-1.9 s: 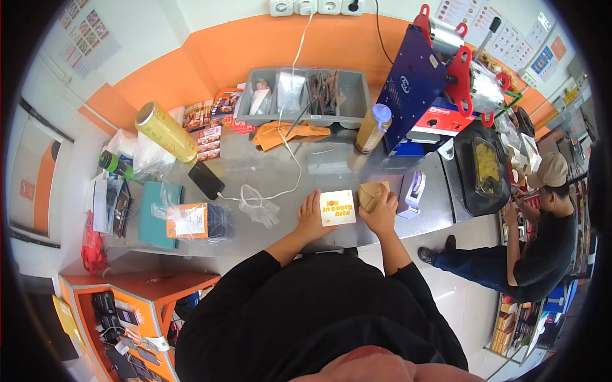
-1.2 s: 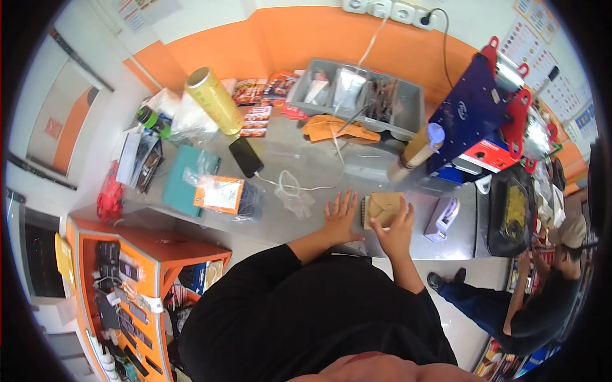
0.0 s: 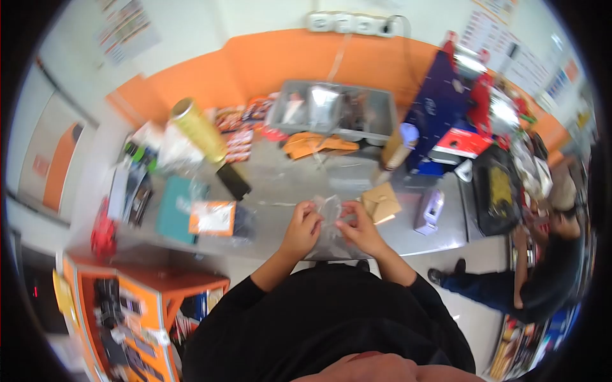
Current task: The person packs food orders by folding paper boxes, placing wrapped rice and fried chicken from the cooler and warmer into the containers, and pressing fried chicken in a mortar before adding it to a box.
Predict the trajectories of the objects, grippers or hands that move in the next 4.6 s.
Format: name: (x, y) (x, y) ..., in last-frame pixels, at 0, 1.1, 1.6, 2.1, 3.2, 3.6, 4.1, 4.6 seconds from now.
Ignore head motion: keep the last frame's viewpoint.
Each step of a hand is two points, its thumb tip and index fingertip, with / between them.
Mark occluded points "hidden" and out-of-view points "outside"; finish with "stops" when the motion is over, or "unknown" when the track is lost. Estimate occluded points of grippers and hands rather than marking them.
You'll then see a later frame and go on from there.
clear plastic glove: (328, 220) (450, 329) outside outside hidden hidden hidden hidden
left hand: (318, 223)/(321, 218) (457, 312)/(456, 316) (469, 381)/outside outside unknown
right hand: (338, 222)/(341, 208) (454, 339)/(452, 335) outside/(452, 381) outside unknown

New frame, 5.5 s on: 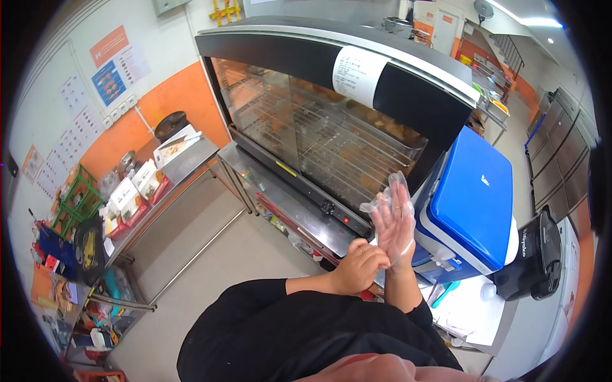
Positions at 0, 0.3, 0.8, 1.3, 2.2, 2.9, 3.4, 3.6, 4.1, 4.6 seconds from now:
clear plastic glove: (392, 218) (389, 229) (396, 247) (388, 249) (412, 247) (427, 255) hidden hidden hidden hidden
left hand: (380, 265)/(387, 262) (378, 271)/(381, 266) (357, 236)/(355, 225) (351, 232)/(350, 228) (344, 219)/(332, 198) (397, 301)/(402, 299) (351, 276)/(366, 280) (322, 285)/(338, 288) (268, 288)/(270, 284) unknown
right hand: (420, 216)/(404, 183) (420, 220)/(391, 190) (428, 230)/(391, 209) unknown

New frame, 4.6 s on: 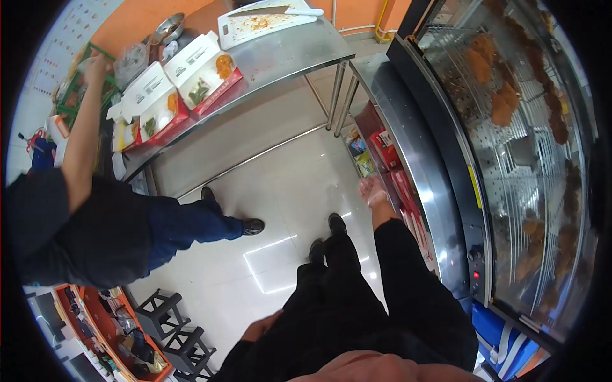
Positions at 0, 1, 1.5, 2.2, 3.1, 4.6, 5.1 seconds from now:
large red and green paper box with white inside: (385, 150) (354, 162) (374, 302) outside outside outside outside
right hand: (376, 172)/(366, 175) (352, 184)/(352, 184) (371, 301)/(364, 312) outside outside outside outside

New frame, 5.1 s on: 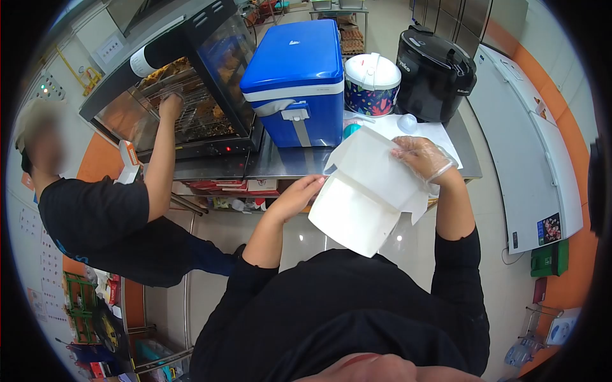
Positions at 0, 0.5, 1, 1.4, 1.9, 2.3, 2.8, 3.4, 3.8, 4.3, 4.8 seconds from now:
large red and green paper box with white inside: (368, 194) (369, 205) (369, 206) (370, 207) (365, 211) (360, 209) (358, 201) (361, 206) (344, 202) (271, 230) (206, 262)
left hand: (322, 179)/(329, 179) (324, 190)/(324, 192) (334, 190)/(328, 194) (336, 191)/(329, 201) (340, 205)/(335, 202) (329, 210)/(330, 208) (325, 209)/(320, 193) (328, 207)/(324, 187) (312, 203)/(317, 204) (252, 246)/(263, 250) (203, 279)/(214, 279)
right hand: (394, 151)/(395, 143) (387, 162)/(386, 156) (385, 164)/(384, 158) (383, 167)/(381, 161) (377, 170)/(375, 163) (397, 138)/(389, 129) (393, 199)/(388, 189) (393, 203)/(391, 191) (378, 200)/(374, 195) (309, 211)/(310, 213) (227, 210)/(233, 218)

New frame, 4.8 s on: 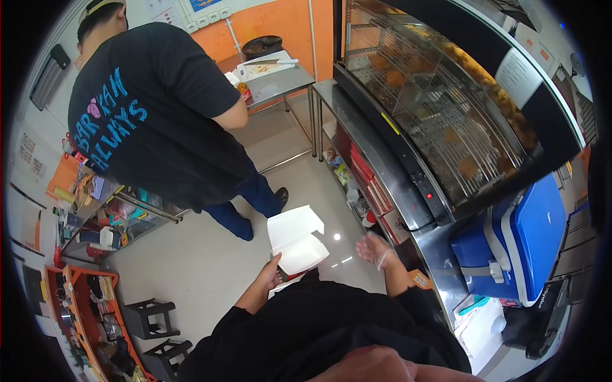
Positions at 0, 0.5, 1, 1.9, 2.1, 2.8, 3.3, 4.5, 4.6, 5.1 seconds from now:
large red and green paper box with white inside: (297, 241) (265, 241) (269, 240) (321, 160) (366, 173) (455, 227) (431, 242) (423, 248) (426, 248) (421, 251)
small red paper box: hidden (356, 156) (356, 157) (457, 313) (473, 348) (487, 326) stops
blue cooler lid: (541, 234) (541, 234) (541, 234) (541, 234) (541, 234) (541, 234) (544, 226) (549, 157) stops
left hand: (279, 252)/(285, 257) (253, 255)/(261, 259) (256, 254)/(265, 261) (303, 156)/(319, 159) (351, 159)/(367, 161) (447, 231)/(451, 225) (415, 257)/(419, 249) (408, 262)/(409, 253) (410, 262)/(410, 253) (403, 265)/(406, 257)
right hand: (369, 233)/(361, 239) (361, 159)/(355, 164) (357, 162)/(355, 163) (441, 310)/(437, 305) (459, 346)/(458, 343) (540, 299)/(529, 299) (551, 274)/(540, 278) (522, 208)/(524, 208) (516, 218)/(518, 215) (514, 218)/(514, 210)

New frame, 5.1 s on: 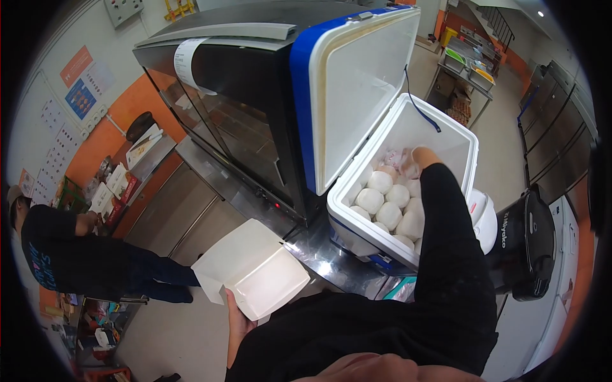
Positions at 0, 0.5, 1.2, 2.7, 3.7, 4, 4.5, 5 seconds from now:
large red and green paper box with white inside: (252, 269) (276, 261) (278, 267) (302, 273) (291, 275) (282, 273) (265, 270) (280, 267)
blue cooler lid: (358, 91) (358, 91) (358, 91) (358, 91) (374, 120) (418, 159) (406, 173) (406, 173)
rice ball in red-printed wrapper: hidden (342, 249) (286, 280) (304, 287) (291, 287) (283, 285) (272, 280) (283, 281)
rice ball in white wrapper: hidden hidden hidden (335, 297) (328, 282) (318, 278) (300, 276) (320, 280)
left hand: (225, 289)/(244, 278) (248, 279)/(266, 272) (256, 287)/(273, 279) (271, 290)/(286, 280) (265, 291)/(280, 277) (260, 290)/(276, 278) (244, 284)/(262, 270) (254, 283)/(272, 272)
right hand: (404, 173)/(407, 162) (353, 271)/(327, 246) (393, 238)/(393, 237) (339, 305)/(323, 291) (420, 104)/(411, 69) (470, 230)/(470, 216) (470, 302)/(487, 281) (417, 331)/(433, 299)

